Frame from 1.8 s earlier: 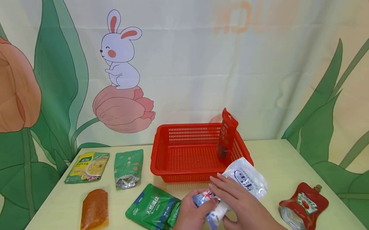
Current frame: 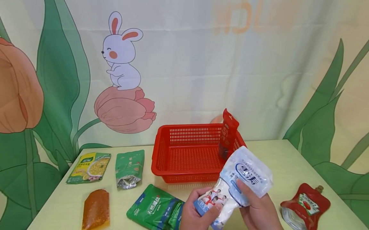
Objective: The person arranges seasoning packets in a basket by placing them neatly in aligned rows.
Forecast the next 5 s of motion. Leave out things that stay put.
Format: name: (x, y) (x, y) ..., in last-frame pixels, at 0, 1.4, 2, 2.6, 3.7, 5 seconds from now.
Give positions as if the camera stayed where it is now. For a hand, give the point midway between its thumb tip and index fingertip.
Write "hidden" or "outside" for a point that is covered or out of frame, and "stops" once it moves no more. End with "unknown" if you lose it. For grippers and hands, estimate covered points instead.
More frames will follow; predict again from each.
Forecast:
white and blue salt packet: (233, 187) (229, 166) (226, 152) (217, 134) (204, 133) (204, 140)
left hand: (210, 186) (207, 174) (185, 167) (179, 169) stops
right hand: (230, 166) (221, 148) (219, 137) (209, 124) (197, 121) (204, 125)

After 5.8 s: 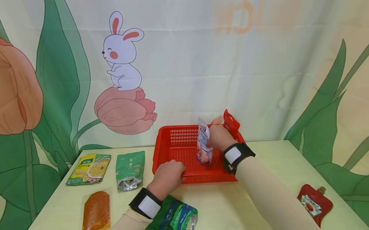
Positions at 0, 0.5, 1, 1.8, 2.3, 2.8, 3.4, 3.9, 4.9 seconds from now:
white and blue salt packet: (204, 142) (205, 143) (208, 142) (212, 144) stops
right hand: (200, 139) (202, 138) (204, 136) (207, 140) (209, 145) (204, 160) (211, 170) stops

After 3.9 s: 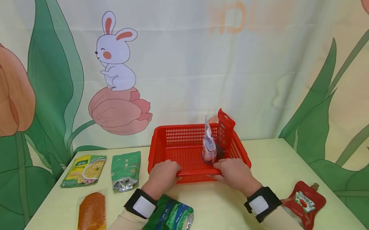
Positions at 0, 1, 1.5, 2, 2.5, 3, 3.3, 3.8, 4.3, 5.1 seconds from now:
left hand: (178, 170) (183, 167) (166, 169) (146, 180) (143, 189) (145, 191) (144, 189) (143, 189) (141, 183) (152, 191)

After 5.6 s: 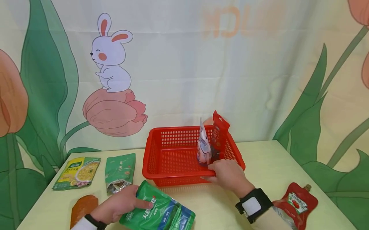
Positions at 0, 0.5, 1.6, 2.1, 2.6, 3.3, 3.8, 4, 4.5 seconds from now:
dark green salt packet with blue stripe: (157, 210) (157, 210) (176, 209) (179, 203) (179, 198) (181, 195) (184, 194) stops
left hand: (151, 190) (152, 192) (175, 191) (179, 183) (179, 177) (181, 174) (183, 175) (183, 175) (182, 170)
right hand: (201, 171) (201, 171) (200, 170) (200, 170) (198, 170) (182, 181) (173, 186) (172, 186) (174, 183)

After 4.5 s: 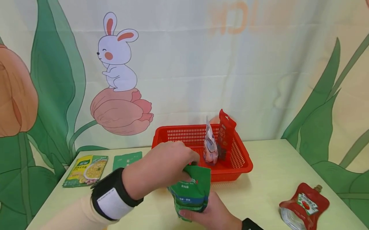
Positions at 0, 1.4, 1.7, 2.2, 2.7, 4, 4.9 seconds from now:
dark green salt packet with blue stripe: (191, 192) (210, 163) (212, 161) (210, 155) (209, 152) (194, 142) (194, 140)
left hand: (189, 169) (202, 157) (207, 156) (208, 153) (200, 154) (188, 145) (190, 136)

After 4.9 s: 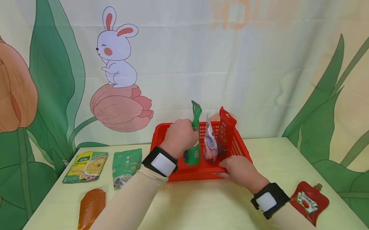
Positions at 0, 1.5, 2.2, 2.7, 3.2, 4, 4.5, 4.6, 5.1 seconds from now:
dark green salt packet with blue stripe: (194, 137) (196, 140) (198, 142) (199, 143) (200, 143) stops
left hand: (190, 133) (191, 136) (193, 138) (195, 137) (196, 138) (199, 139) stops

